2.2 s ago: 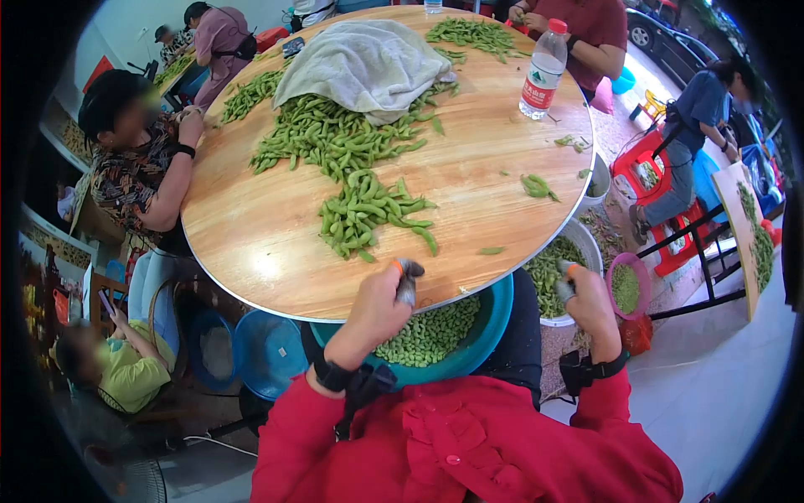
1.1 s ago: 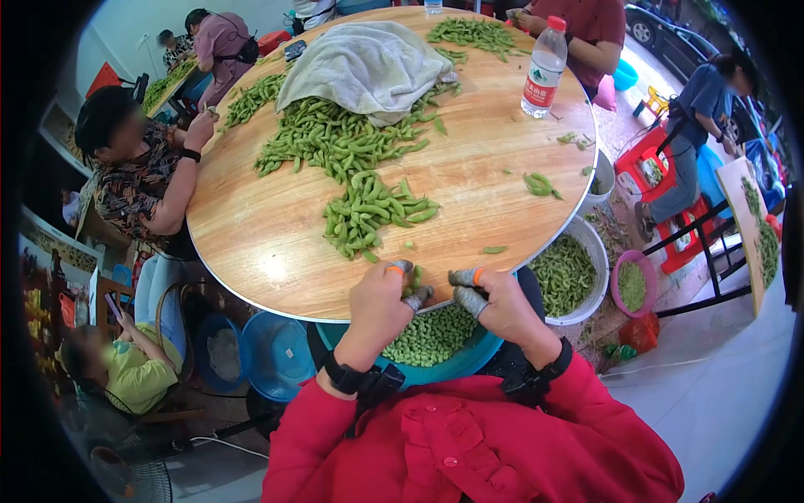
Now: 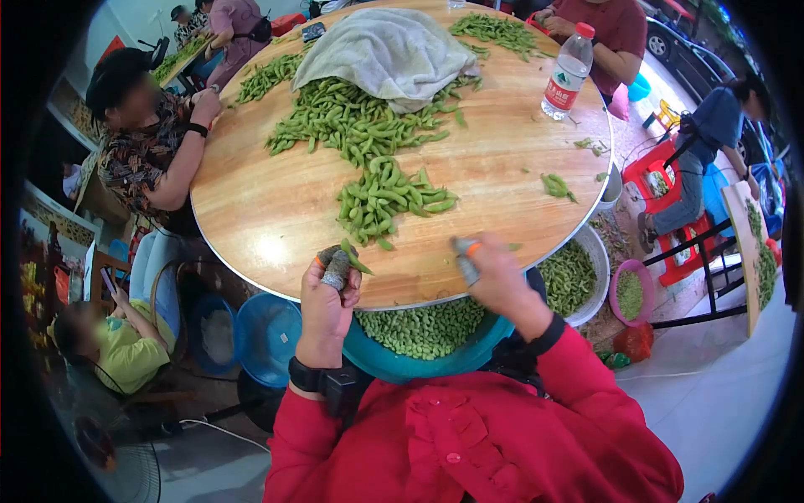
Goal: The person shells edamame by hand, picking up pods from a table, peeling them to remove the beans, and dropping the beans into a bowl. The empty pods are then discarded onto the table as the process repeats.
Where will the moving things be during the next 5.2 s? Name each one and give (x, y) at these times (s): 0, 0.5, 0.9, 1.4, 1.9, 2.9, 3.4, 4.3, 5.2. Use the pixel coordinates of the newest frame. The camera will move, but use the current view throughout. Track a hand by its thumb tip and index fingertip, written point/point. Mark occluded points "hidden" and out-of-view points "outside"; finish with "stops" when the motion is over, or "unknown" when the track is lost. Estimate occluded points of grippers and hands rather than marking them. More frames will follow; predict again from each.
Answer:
curved green edamame pod: (357, 262) (426, 276) (413, 324) hidden hidden hidden hidden (446, 292) (441, 291)
small flat edamame pod: (514, 246) (475, 278) (438, 306) (435, 294) (502, 273) hidden hidden hidden hidden
left hand: (343, 257)/(347, 250) (419, 282)/(420, 270) (419, 278)/(429, 301) (421, 290)/(426, 285) (421, 342)/(433, 337) (412, 338)/(414, 333) (410, 330)/(412, 324) (437, 315)/(434, 300) (428, 312)/(426, 300)
right hand: (472, 261)/(463, 247) (444, 299)/(427, 270) (453, 291)/(442, 275) (444, 288)/(435, 276) (511, 284)/(504, 274) (495, 330)/(488, 310) outside (461, 296)/(450, 298) (448, 293)/(444, 300)

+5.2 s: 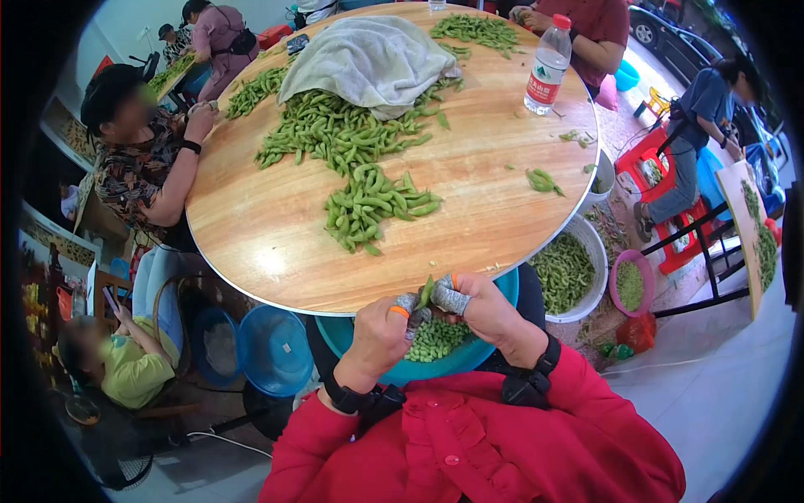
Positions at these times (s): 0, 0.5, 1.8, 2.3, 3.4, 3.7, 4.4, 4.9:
plump green edamame pod: (425, 209) (425, 209) (425, 209) (425, 209) (425, 209) (424, 231) (423, 303) (438, 300)
left hand: (416, 314)/(413, 302) (397, 293)/(409, 295) (417, 317)/(425, 307) (423, 315)/(423, 306) (432, 247)/(423, 229) (430, 216)/(422, 210) (411, 278)/(439, 302) (438, 318)/(427, 302)
right hand: (434, 294)/(430, 302) (433, 299)/(427, 300) (432, 307)/(431, 302) (437, 308)/(435, 301) (589, 264)/(587, 256) (523, 272)/(520, 259) (448, 288)/(426, 264) (452, 299)/(443, 304)

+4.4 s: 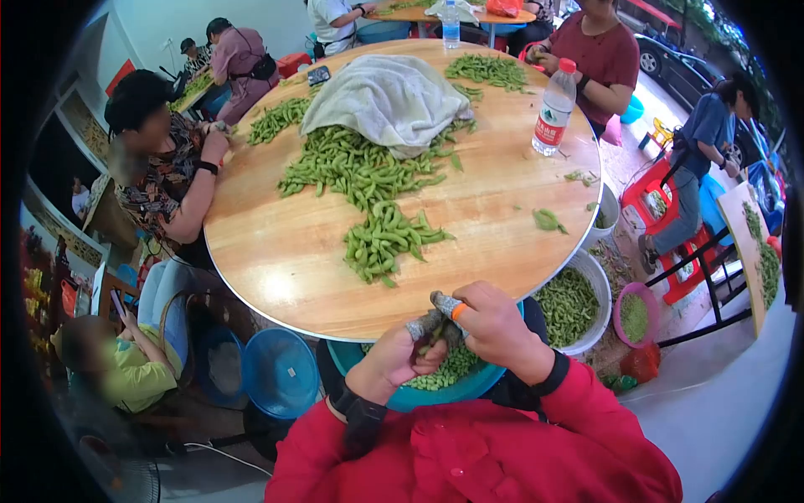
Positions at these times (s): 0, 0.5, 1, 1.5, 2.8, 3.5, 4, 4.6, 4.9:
green edamame pod: hidden hidden hidden hidden hidden hidden hidden (417, 313) (393, 322)
left hand: (426, 308)/(450, 331) (448, 345)/(439, 331) (447, 348)/(440, 334) (427, 332)/(436, 349) (434, 348)/(444, 339) (417, 255)/(414, 255) (431, 298)/(429, 298) (410, 316)/(409, 305) (386, 325)/(382, 307)
right hand: (459, 318)/(440, 296) (462, 328)/(454, 333) (462, 324)/(456, 331) (459, 329)/(447, 334) (451, 342)/(450, 340) (534, 307)/(532, 293) (440, 308)/(435, 293) (427, 329)/(421, 322) (401, 326)/(396, 328)

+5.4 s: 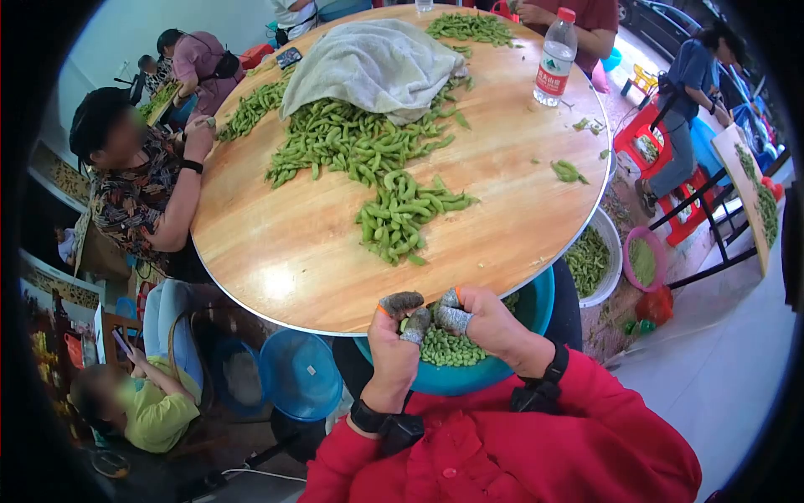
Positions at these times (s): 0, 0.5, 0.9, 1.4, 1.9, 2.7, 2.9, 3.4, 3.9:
green edamame pod: (431, 314) (487, 320) (498, 320) (484, 329) (496, 339) hidden hidden hidden hidden
left hand: (423, 311)/(411, 294) (490, 329)/(484, 318) (493, 327)/(493, 323) (482, 342)/(479, 337) (489, 342)/(490, 347) (431, 219)/(418, 224) (430, 217)/(420, 218) stops
right hand: (439, 314)/(430, 314) (497, 320)/(495, 323) (506, 322)/(504, 322) (496, 334)/(497, 331) (505, 334)/(502, 337) (601, 269)/(599, 261) (581, 264)/(576, 250) (594, 269)/(590, 262) (517, 272)/(508, 261)

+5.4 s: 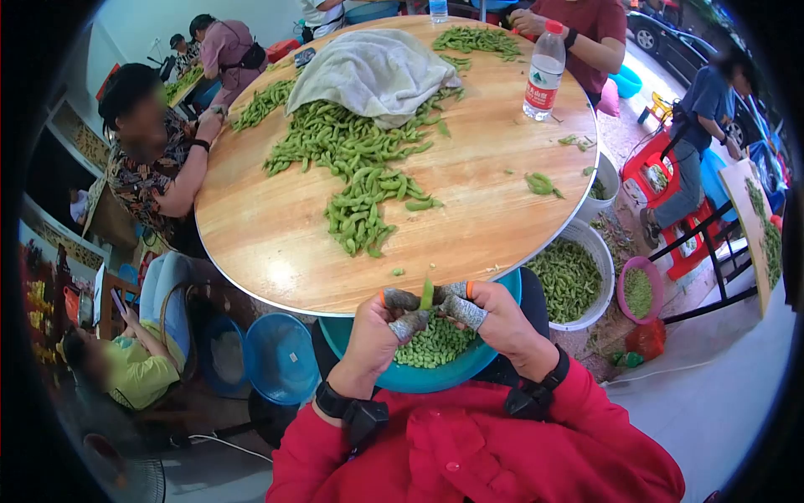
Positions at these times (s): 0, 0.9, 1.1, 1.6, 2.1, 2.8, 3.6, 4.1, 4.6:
long green edamame pod: (427, 296) (435, 307) (436, 305) (427, 311) (429, 311) (425, 311) (422, 316) hidden hidden
left hand: (425, 315)/(416, 302) (437, 322)/(428, 312) (432, 322)/(422, 311) (411, 310)/(427, 316) (423, 321)/(435, 319) (427, 322)/(424, 311) (415, 320)/(417, 313) (408, 318)/(415, 312) (410, 300)/(411, 284)
right hand: (446, 304)/(436, 307) (444, 306)/(440, 312) (443, 309)/(438, 313) (444, 316)/(432, 316) (439, 316)/(429, 315) (439, 316)/(440, 312) (433, 327)/(436, 318) (435, 341)/(439, 334) (576, 295)/(579, 290)

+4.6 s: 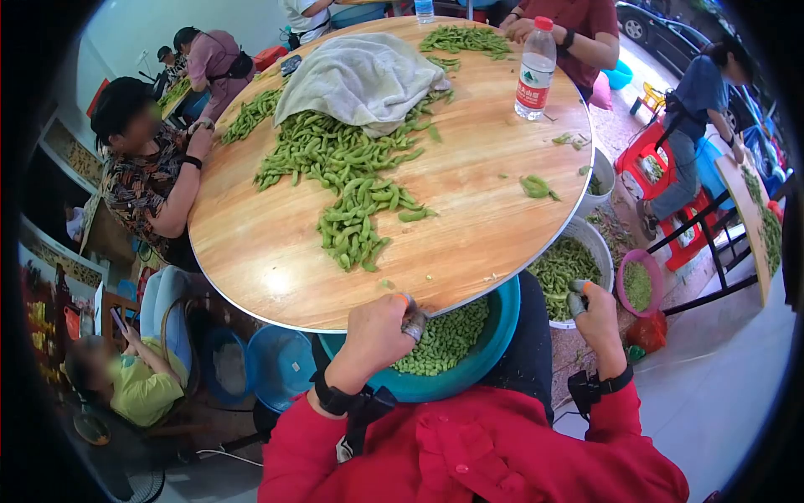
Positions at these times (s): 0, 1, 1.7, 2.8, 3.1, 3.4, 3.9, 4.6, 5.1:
green edamame pod: (413, 215) (432, 310) (433, 324) hidden hidden (414, 325) (429, 326) (424, 329) (420, 337)
left hand: (407, 315)/(407, 298) (425, 324)/(423, 314) (427, 339)/(423, 323) (425, 338)/(421, 335) (413, 339)/(421, 330) (418, 341)/(423, 317) (422, 343)/(424, 321) (414, 343)/(423, 341) (413, 348)/(417, 338)
right hand: (575, 300)/(578, 294) (440, 311)/(434, 315) (440, 326)/(434, 324) (439, 338)/(439, 334) (431, 341)/(438, 335) (441, 324)/(440, 323) (436, 332)/(432, 331) (433, 342)/(427, 338) (431, 347)/(432, 341)

